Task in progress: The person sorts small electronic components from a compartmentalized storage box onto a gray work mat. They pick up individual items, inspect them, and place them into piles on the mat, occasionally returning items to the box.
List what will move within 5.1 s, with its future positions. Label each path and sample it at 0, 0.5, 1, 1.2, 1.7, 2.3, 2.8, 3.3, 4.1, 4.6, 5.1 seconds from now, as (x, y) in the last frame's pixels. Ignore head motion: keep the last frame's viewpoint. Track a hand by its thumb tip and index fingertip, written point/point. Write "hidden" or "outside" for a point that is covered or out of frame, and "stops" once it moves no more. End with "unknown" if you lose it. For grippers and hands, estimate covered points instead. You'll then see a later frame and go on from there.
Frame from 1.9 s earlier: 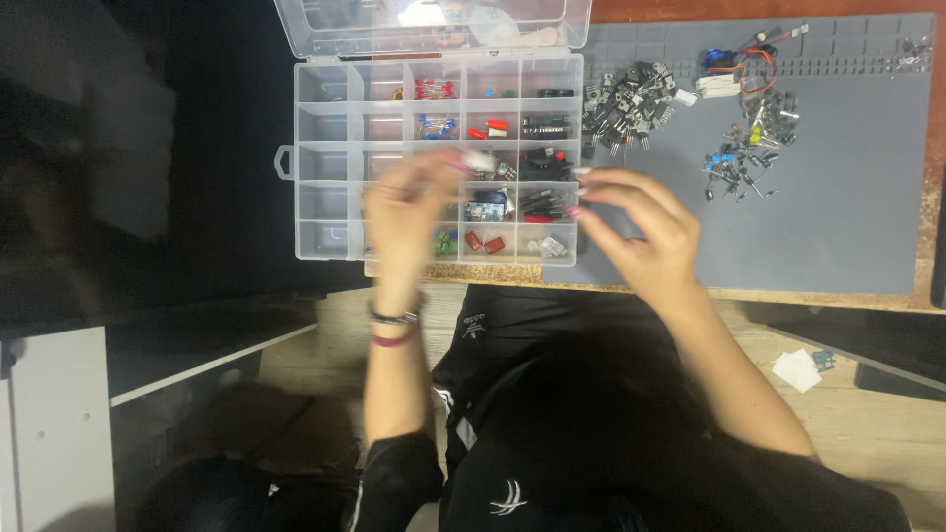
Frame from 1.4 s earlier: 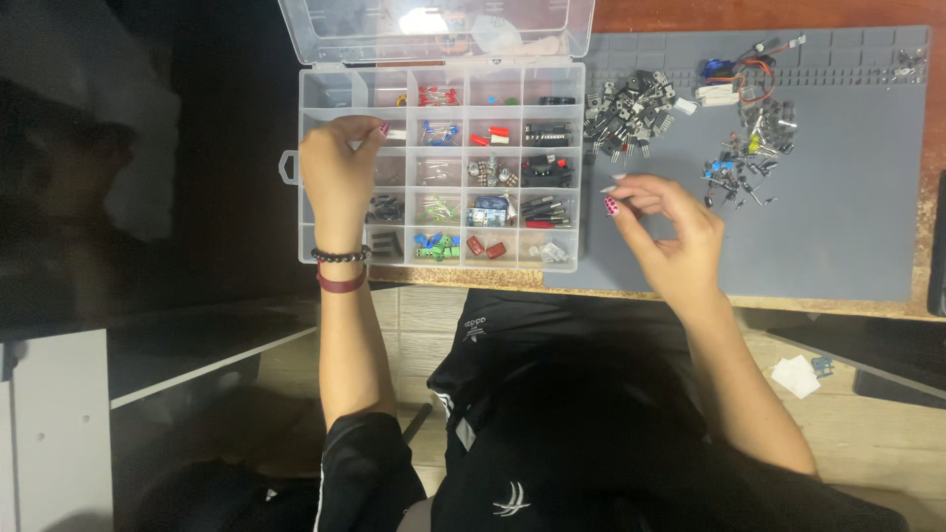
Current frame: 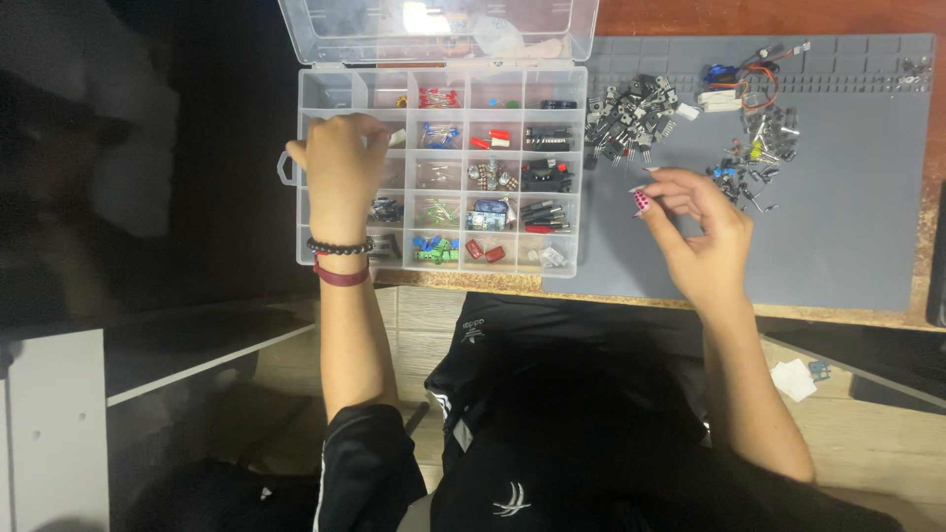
white ceramic resistor: (687, 111) (687, 111) (687, 111) (687, 111) (687, 111) (687, 111) (687, 111) (687, 111) (692, 122) (722, 114) (651, 211)
left hand: (383, 136)/(386, 135) (381, 143)/(393, 132) (376, 137)/(386, 140) (374, 134)/(388, 132) (383, 134)/(390, 124) (395, 184)/(392, 176) (608, 272)/(611, 271) (613, 267)/(615, 268) (641, 275)/(640, 276) (635, 248)/(642, 232) (644, 203)/(632, 196)
right hand: (646, 199)/(655, 175) (644, 200)/(654, 175) (646, 200)/(657, 174) (649, 200)/(658, 174) (658, 197)/(667, 173) (731, 171)/(749, 156) (761, 166)/(803, 118) (721, 173)/(731, 140) (689, 128)/(698, 116) (724, 113)/(732, 110) (647, 213)/(657, 209)

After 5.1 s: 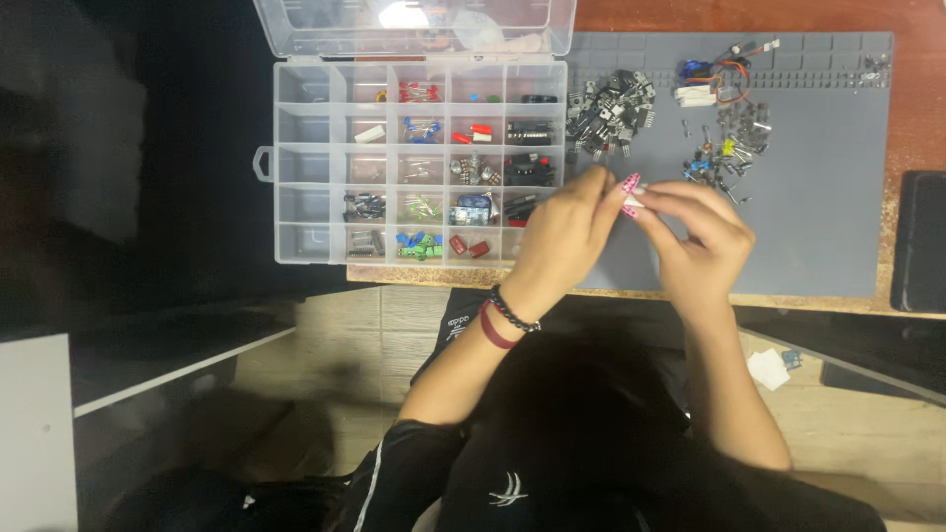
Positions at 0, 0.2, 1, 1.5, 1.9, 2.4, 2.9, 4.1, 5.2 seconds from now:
white ceramic resistor: (633, 199) (632, 210) (648, 215) (649, 216) (654, 213) hidden hidden (654, 196) (627, 208)
left hand: (626, 193)/(614, 186) (625, 202)/(612, 219) (642, 221)/(620, 218) (640, 214)/(623, 231) (646, 207)/(635, 227) (656, 203)/(657, 206) (661, 207)/(660, 195) (621, 186)/(629, 196) (625, 227)/(628, 185)
right hand: (629, 203)/(639, 198) (627, 216)/(636, 208) (654, 218)/(644, 210) (654, 215)/(635, 230) (678, 200)/(648, 230) (662, 198)/(656, 224) (667, 201)/(661, 223) (678, 184)/(640, 219) (644, 195)/(622, 226)

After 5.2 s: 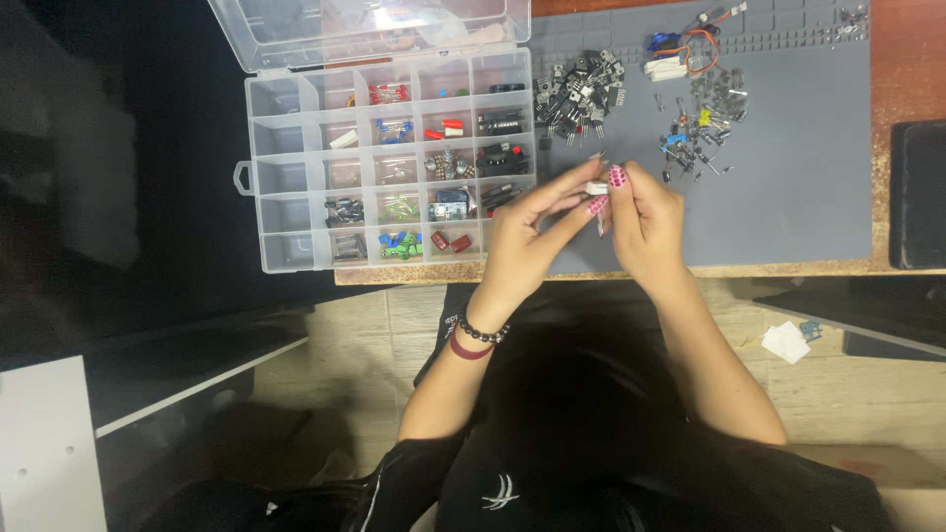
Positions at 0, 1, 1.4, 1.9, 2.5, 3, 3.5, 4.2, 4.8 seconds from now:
white ceramic resistor: (597, 188) (580, 196) (581, 197) (584, 198) (587, 189) (578, 185) (574, 187) (589, 192) (583, 193)
left hand: (597, 207)/(596, 164) (581, 206)/(575, 197) (578, 208)/(579, 196) (581, 206)/(584, 196) (578, 187)/(585, 170) (560, 176)/(576, 172) (550, 174)/(570, 175) (569, 177)/(588, 171) (566, 182)/(577, 175)
right hand: (617, 173)/(599, 206) (580, 196)/(582, 188) (604, 190)/(581, 199) (603, 180)/(578, 206) (604, 171)/(591, 193) (611, 171)/(588, 196) (615, 168)/(597, 194) (619, 179)/(600, 207) (606, 177)/(594, 198)

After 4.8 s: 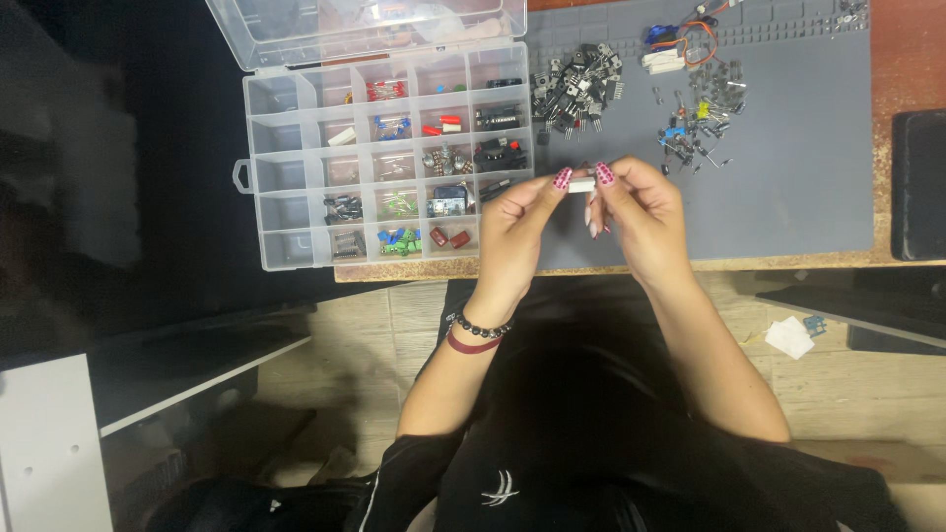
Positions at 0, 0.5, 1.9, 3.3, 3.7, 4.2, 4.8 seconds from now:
white ceramic resistor: (581, 186) (577, 190) hidden (565, 210) (575, 236) (575, 223) (574, 224)
left hand: (563, 175)/(575, 168) (557, 177)/(569, 171) (560, 191)/(566, 159) (564, 216)/(561, 193) (573, 229)/(577, 216) (570, 218)/(585, 208) (560, 213)/(572, 199)
right hand: (605, 170)/(592, 191) (604, 182)/(593, 202) (567, 220)/(573, 211) (566, 232)/(568, 209) (570, 256)/(576, 177) (584, 226)/(588, 204) (570, 238)/(574, 198)

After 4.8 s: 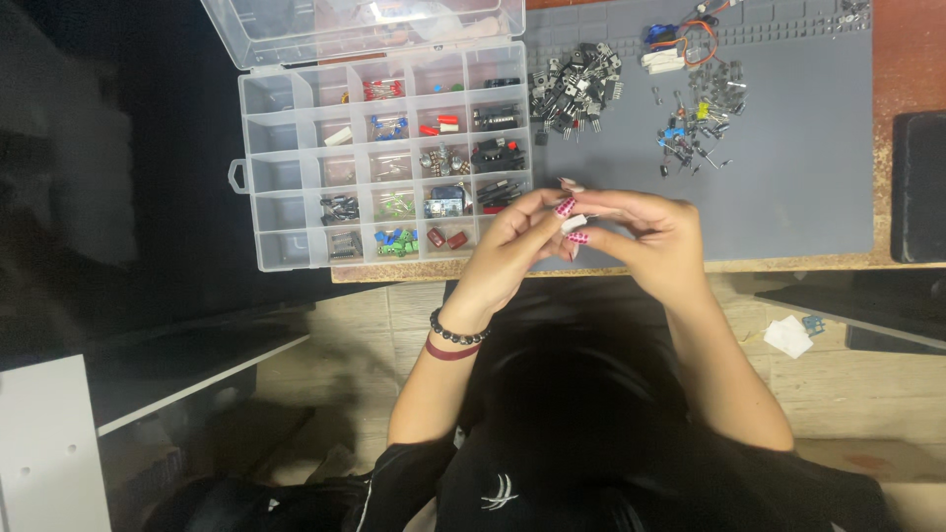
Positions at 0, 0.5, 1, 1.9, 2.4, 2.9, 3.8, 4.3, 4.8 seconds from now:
white ceramic resistor: (573, 223) (575, 217) (579, 210) (586, 196) (479, 168) (359, 136) (323, 125) stops
left hand: (560, 212)/(572, 197) (565, 206)/(582, 202) (583, 204)/(597, 202) (568, 195)/(582, 198) (562, 203)/(576, 201) (363, 149)/(355, 140) (326, 130)/(319, 112) (305, 121)/(309, 115) (406, 181)/(406, 172)
right hand: (569, 237)/(574, 197) (579, 210)/(583, 192) (592, 199)/(601, 192) (604, 181)/(570, 174) (577, 185)/(556, 183) (600, 178)/(582, 190) (597, 186)/(583, 198) (630, 164)/(617, 177) (703, 111)/(711, 112)

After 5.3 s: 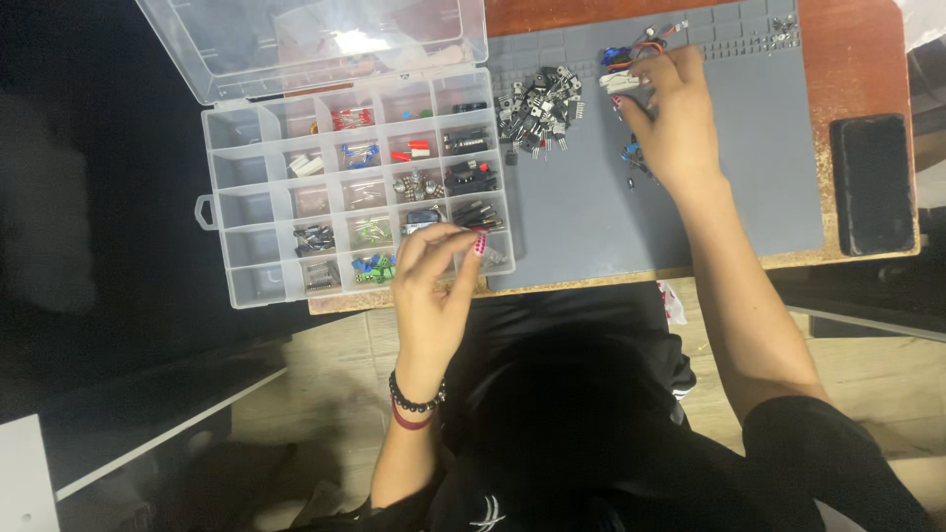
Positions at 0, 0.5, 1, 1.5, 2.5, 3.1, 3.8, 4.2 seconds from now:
white ceramic resistor: (622, 86) (623, 91) (618, 106) (619, 117) (590, 195) (596, 215) stops
left hand: (473, 249)/(477, 237) (468, 251)/(472, 239) (489, 252)/(495, 244) (514, 256)/(523, 243) (590, 216)/(564, 175) (577, 214)/(572, 217) (598, 219)/(576, 211) (599, 213)/(574, 203)
right hand: (624, 105)/(633, 78) (633, 101)/(633, 84) (625, 117)/(625, 98) (630, 120)/(631, 114) (600, 202)/(603, 184) (596, 219)/(612, 203) (614, 210)/(599, 211) (614, 214)/(594, 214)

